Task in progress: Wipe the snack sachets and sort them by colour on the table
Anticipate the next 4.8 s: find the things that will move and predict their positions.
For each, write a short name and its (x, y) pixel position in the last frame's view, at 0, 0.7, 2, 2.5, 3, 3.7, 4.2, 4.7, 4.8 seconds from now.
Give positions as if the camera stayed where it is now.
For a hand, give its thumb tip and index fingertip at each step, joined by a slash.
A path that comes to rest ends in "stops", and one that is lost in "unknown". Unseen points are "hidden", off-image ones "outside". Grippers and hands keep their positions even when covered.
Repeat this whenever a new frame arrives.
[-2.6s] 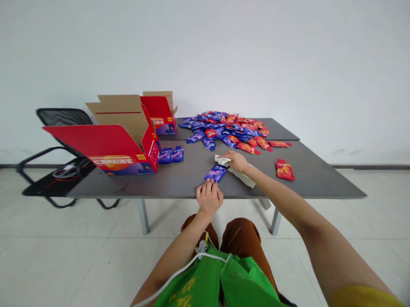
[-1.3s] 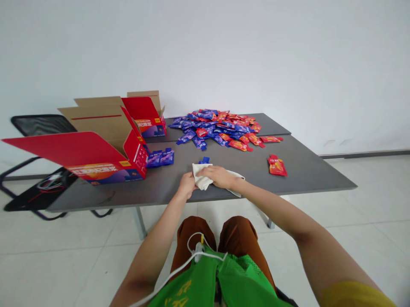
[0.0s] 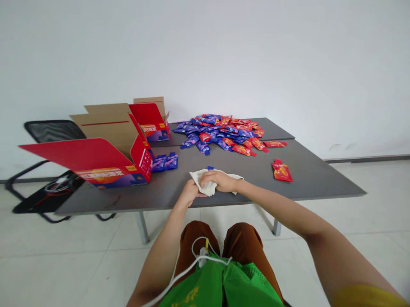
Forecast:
white cloth: (208, 182) (232, 174) (236, 175) (234, 174) (236, 179) (222, 176) (216, 181) (223, 165) (223, 177)
blue snack sachet: (209, 169) (156, 159) hidden hidden hidden hidden hidden hidden hidden
blue snack sachet: (190, 142) (190, 142) (193, 139) (197, 149) (213, 172) (211, 189) (206, 170) (209, 184) (208, 185)
left hand: (204, 183)/(206, 181) (157, 165)/(156, 166) (192, 146)/(186, 141) (191, 154)/(197, 147) (213, 189)/(221, 174) (197, 200)/(215, 195) stops
right hand: (211, 185)/(201, 187) (229, 178)/(221, 172) (234, 179)/(225, 172) (236, 180)/(224, 173) (238, 167)/(224, 157) (214, 177)/(208, 177) (219, 184)/(208, 186) (220, 165)/(211, 162) (219, 174)/(210, 172)

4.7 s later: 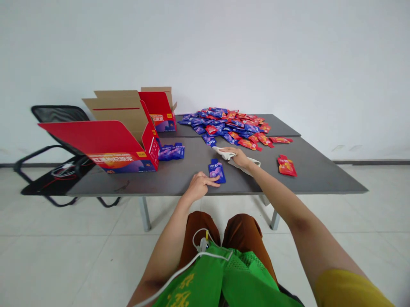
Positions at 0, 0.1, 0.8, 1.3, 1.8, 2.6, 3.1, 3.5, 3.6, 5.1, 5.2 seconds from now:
white cloth: (231, 156) (230, 167) (241, 164) (220, 173) (243, 171) (241, 173) (246, 171) (252, 174) stops
blue snack sachet: (217, 172) (216, 173) (222, 171) (230, 163) (220, 171) (219, 173) (216, 171) (199, 162) (196, 160) hidden hidden
blue snack sachet: (209, 140) (209, 140) (209, 140) (209, 140) (209, 140) (209, 140) (209, 140) (209, 140) (209, 140) (211, 149) (208, 155)
left hand: (204, 185)/(219, 183) (204, 185)/(219, 183) (223, 180)/(218, 165) (208, 166)/(212, 165) (208, 171)/(213, 169) (210, 174)/(214, 169) (209, 170)/(214, 168) unknown
right hand: (227, 156)/(218, 152) (226, 164)/(217, 162) (239, 162)/(231, 154) (219, 173)/(206, 166) (239, 165)/(224, 156) (242, 171)/(225, 161) (228, 172)/(224, 161) (232, 166)/(232, 159) stops

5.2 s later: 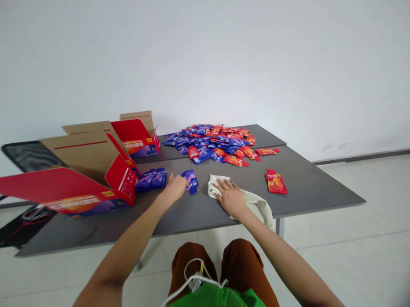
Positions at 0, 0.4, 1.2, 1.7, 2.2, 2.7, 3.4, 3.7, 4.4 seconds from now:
white cloth: (237, 197) (244, 201) (234, 202) (217, 194) (224, 200) (214, 184) (217, 182) (214, 198) (228, 199)
blue snack sachet: (190, 180) (185, 189) (201, 192) (190, 185) (192, 187) (202, 196) (194, 187) (197, 185) (199, 200)
left hand: (183, 183)/(189, 184) (187, 197)/(198, 188) (181, 192)/(176, 176) (209, 203)/(202, 194) (205, 207)/(204, 198) (204, 206)/(201, 196) (214, 193)/(205, 197) (190, 193)/(195, 191) (193, 197)/(199, 195)
right hand: (215, 193)/(212, 183) (226, 188)/(225, 184) (215, 184)/(216, 185) (195, 192)/(195, 188) (206, 197)/(202, 191) (195, 187)/(193, 182) (204, 178)/(201, 173) (202, 194)/(198, 187) (204, 190)/(206, 185)

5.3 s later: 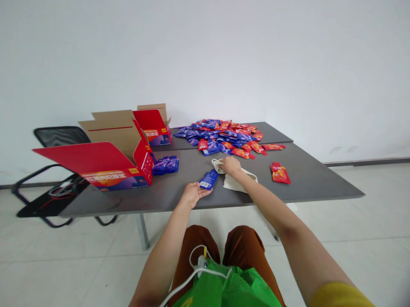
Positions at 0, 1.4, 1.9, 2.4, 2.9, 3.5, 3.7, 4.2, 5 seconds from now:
white cloth: (233, 176) (245, 189) (244, 188) (246, 184) (250, 195) (234, 189) (217, 194) (223, 184) (231, 184)
blue snack sachet: (209, 180) (164, 162) hidden hidden hidden hidden hidden hidden hidden
red snack sachet: (202, 145) (202, 145) (202, 145) (201, 153) (199, 163) (210, 178) (215, 171) (210, 182) (208, 180)
left hand: (200, 184)/(205, 184) (165, 168)/(163, 164) (195, 145)/(194, 149) unknown
right hand: (217, 166)/(219, 164) (220, 186)/(223, 175) (218, 188)/(223, 175) (220, 189)/(223, 171) (236, 178)/(234, 177) (232, 178)/(230, 174) (213, 181)/(213, 179) (217, 165)/(215, 160) (216, 169)/(213, 166)

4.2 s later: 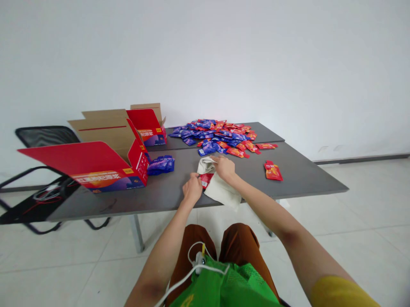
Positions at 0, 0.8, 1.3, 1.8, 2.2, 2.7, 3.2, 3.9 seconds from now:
red snack sachet: (206, 179) (203, 178) (204, 172) (205, 166) (209, 182) (210, 183) (215, 181) (212, 178)
left hand: (199, 178)/(197, 175) (196, 178)/(189, 171) unknown
right hand: (212, 163)/(210, 158) (212, 166)/(209, 163) (208, 168)/(209, 166) unknown

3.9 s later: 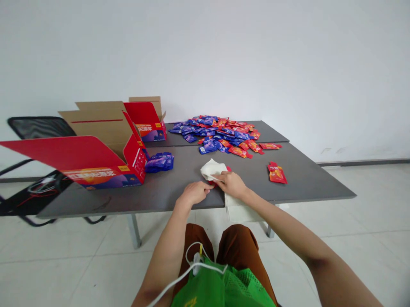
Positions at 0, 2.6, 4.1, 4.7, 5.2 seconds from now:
white cloth: (224, 182) (203, 169) (221, 205) (231, 172) (227, 170)
red snack sachet: (213, 180) (277, 174) (265, 167) stops
red snack sachet: (238, 152) (238, 152) hidden (212, 175) (203, 182)
left hand: (209, 192)/(214, 190) (284, 169)/(270, 154) unknown
right hand: (217, 179)/(213, 175) (199, 179)/(204, 172) (205, 179)/(204, 177) (219, 150)/(222, 149) (218, 172)/(216, 169)

